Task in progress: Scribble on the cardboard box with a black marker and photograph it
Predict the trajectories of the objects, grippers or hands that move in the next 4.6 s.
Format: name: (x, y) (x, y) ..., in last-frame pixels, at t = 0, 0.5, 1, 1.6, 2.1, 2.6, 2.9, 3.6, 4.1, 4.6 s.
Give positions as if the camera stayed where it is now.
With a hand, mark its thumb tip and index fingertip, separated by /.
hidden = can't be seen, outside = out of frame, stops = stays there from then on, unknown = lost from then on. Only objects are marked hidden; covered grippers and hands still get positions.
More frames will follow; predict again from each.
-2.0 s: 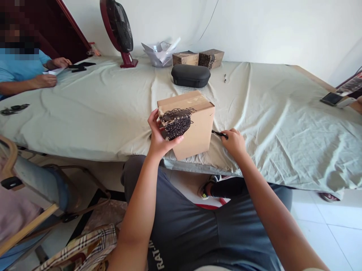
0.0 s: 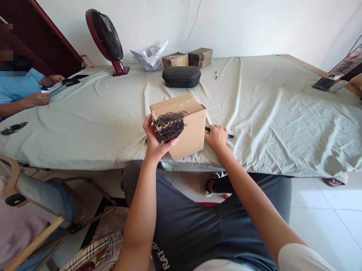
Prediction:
large cardboard box with black scribble: (179, 126) (179, 125) (180, 125) (180, 125) (180, 125) (180, 125) (179, 123) (187, 123) (193, 114) (194, 113)
black marker: (219, 132) (220, 133) (226, 135) (226, 133) (228, 134) (229, 134) stops
black smartphone: hidden hidden hidden hidden hidden hidden hidden (159, 128) (154, 118) (154, 112)
left hand: (179, 142)/(152, 115) (179, 143)/(152, 115) (180, 143)/(152, 115) (180, 143)/(152, 115) (180, 143)/(153, 115) (180, 142)/(153, 115) (179, 138)/(151, 111) (166, 135)/(153, 130) (167, 124)/(150, 121) (169, 117)/(150, 116)
right hand: (203, 130)/(208, 133) (203, 130)/(206, 133) (206, 129)/(204, 128) (207, 130)/(205, 129) (206, 128)/(207, 130) (209, 130)/(207, 130) (204, 137)/(199, 120) (197, 147)/(193, 125) (196, 140)/(207, 112) (197, 137)/(211, 110)

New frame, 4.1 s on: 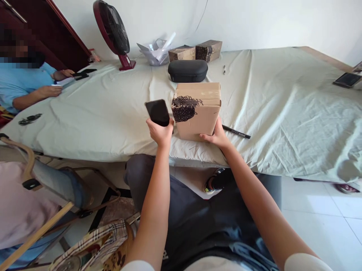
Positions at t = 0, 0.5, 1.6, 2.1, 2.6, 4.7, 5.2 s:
large cardboard box with black scribble: (197, 110) (199, 109) (203, 109) (207, 107) (205, 108) (186, 110) (204, 122)
black smartphone: (158, 113) (157, 107) (175, 99) (183, 105) (181, 106) hidden (162, 125)
left hand: (170, 120)/(154, 116) (172, 113)/(153, 111) (191, 105)/(170, 102) (196, 110)/(173, 99) (194, 113)/(173, 100) (168, 133)/(143, 95) unknown
right hand: (199, 137)/(212, 109) (200, 134)/(216, 106) (200, 132)/(217, 106) (200, 133)/(215, 107) (200, 133)/(217, 106) (213, 137)/(218, 102) (226, 145)/(247, 95)

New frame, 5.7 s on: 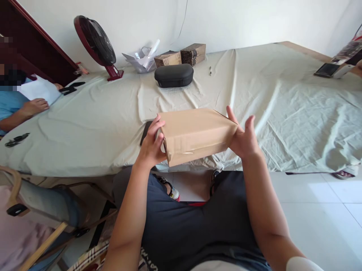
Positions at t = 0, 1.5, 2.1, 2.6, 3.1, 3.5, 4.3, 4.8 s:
large cardboard box with black scribble: (196, 135) (203, 138) (199, 116) (206, 123) (192, 131) (193, 132) (189, 126) (189, 125)
right hand: (253, 119)/(225, 105) (233, 177)/(232, 103) (225, 135)/(209, 118) (208, 148)/(205, 133) (200, 151)/(200, 133) (199, 153)/(198, 134) (198, 147)/(201, 123) (199, 146)/(201, 121)

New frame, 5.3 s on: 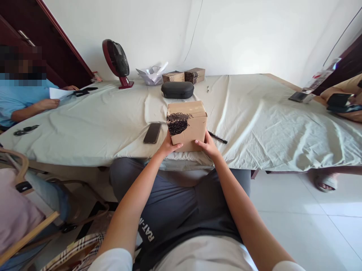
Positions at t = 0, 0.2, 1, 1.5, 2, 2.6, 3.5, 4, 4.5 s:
large cardboard box with black scribble: (187, 126) (187, 127) (190, 127) (191, 126) (191, 127) (189, 128) (178, 120) stops
black marker: (218, 138) (218, 138) (224, 140) (227, 142) (196, 82) (186, 99) (217, 138) (219, 134) (213, 132)
left hand: (183, 145)/(178, 132) (183, 145)/(178, 134) (183, 146)/(174, 126) (183, 146)/(174, 124) (183, 146)/(174, 125) (183, 146)/(172, 124) (176, 140)/(170, 124) stops
right hand: (195, 141)/(198, 123) (195, 142)/(199, 123) (208, 130)/(208, 130) (216, 136)/(212, 133) (180, 80)/(184, 91) (174, 109)/(179, 105) (215, 133)/(222, 129) (217, 135)/(213, 134) (210, 133)/(207, 132)

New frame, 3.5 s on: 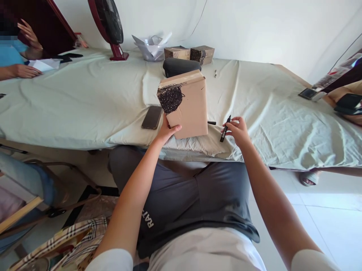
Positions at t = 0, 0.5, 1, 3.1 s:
large cardboard box with black scribble: (185, 105) (186, 105) (187, 105) (193, 104)
black marker: (226, 129) (227, 125) (219, 123) (222, 128)
left hand: (182, 127)/(174, 109) (182, 128)/(174, 109) (182, 129)/(175, 111) (169, 119)/(153, 109)
right hand: (225, 124)/(231, 120) (224, 126)/(220, 124) (217, 123)/(212, 122) (196, 130)/(206, 107)

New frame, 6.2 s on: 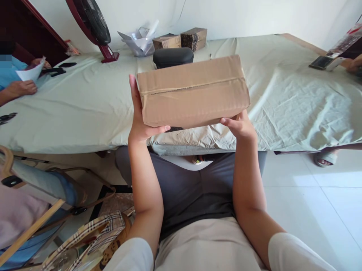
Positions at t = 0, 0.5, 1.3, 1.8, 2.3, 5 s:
large cardboard box with black scribble: (193, 92) (216, 85) (195, 105) (212, 97) (207, 93) (193, 110)
left hand: (170, 128)/(132, 71) (179, 134)/(166, 91) (188, 128)/(178, 83) (192, 123)/(193, 98) (188, 113)/(193, 94) (166, 98)/(183, 103)
right hand: (222, 125)/(224, 87) (209, 125)/(210, 98) (254, 88)/(214, 95) (261, 83)/(227, 98) (245, 96)/(226, 103) (222, 107)/(209, 102)

